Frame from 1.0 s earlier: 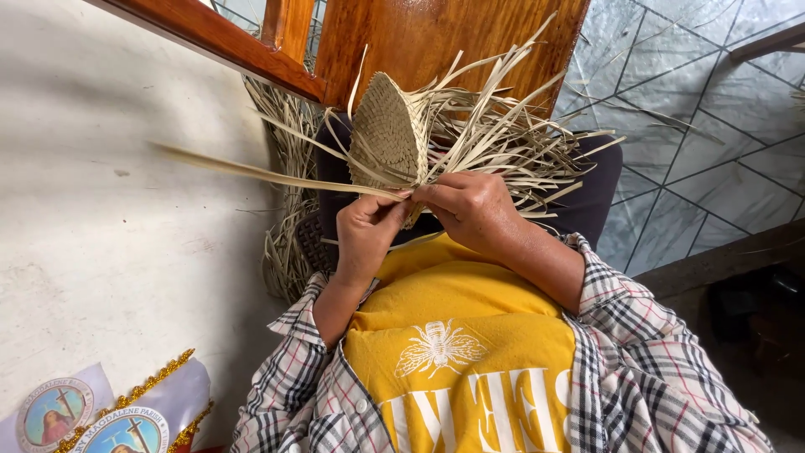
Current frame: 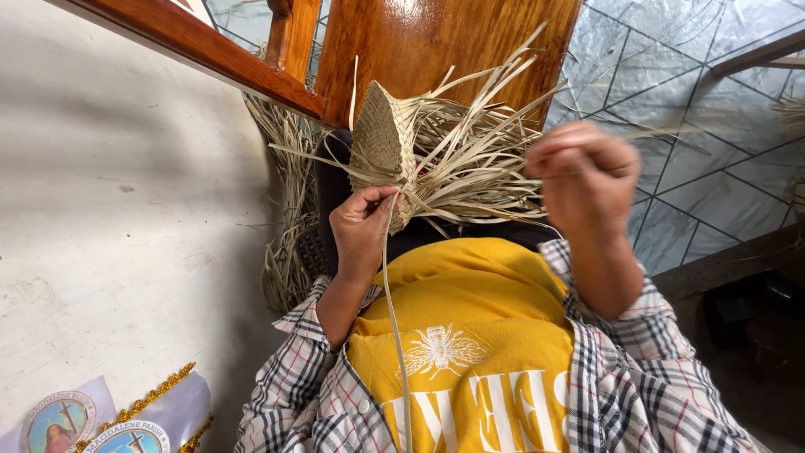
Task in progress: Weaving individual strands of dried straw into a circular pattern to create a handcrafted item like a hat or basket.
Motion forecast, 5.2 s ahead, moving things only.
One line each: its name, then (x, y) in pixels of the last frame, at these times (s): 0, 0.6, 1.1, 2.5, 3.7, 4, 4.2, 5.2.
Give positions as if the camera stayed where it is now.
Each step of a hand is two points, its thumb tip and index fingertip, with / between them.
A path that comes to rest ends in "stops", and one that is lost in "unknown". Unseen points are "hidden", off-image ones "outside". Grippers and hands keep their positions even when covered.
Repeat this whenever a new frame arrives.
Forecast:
partly woven straw basket: (391, 146) (394, 147) (396, 144) (402, 143) (403, 140) (401, 141) (402, 140) (403, 133)
left hand: (400, 197)/(396, 191) (407, 196)/(404, 192) (407, 204)/(402, 202) (411, 209)/(409, 204) (411, 206)/(408, 202) (405, 209)/(403, 202) (403, 208)/(399, 201) (413, 196)/(409, 190)
right hand: (560, 151)/(548, 154) (493, 192)/(483, 187) (433, 212)/(426, 222) (432, 206)/(434, 215) (436, 186)/(433, 181) (474, 142)/(468, 139) (544, 83)/(539, 87) (433, 179)/(428, 179)

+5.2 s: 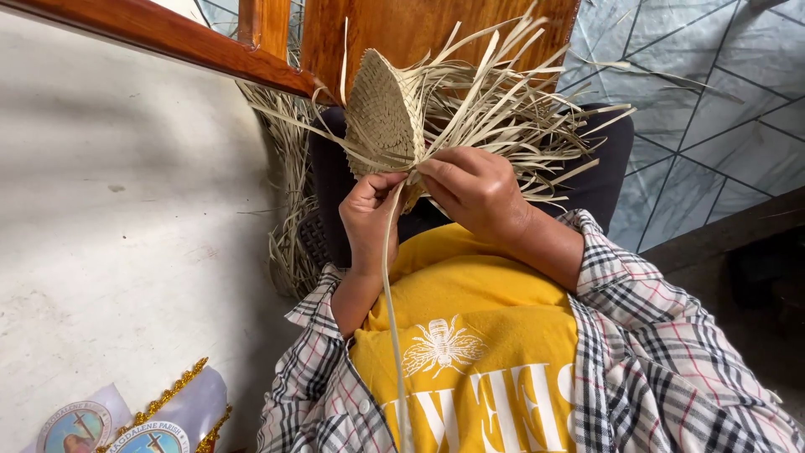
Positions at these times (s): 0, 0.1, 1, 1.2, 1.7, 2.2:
right hand: (427, 169)/(422, 169) (432, 168)/(425, 169) (445, 179)/(446, 160) (442, 173)/(438, 160) (425, 158)/(436, 156) (465, 113)/(470, 113)

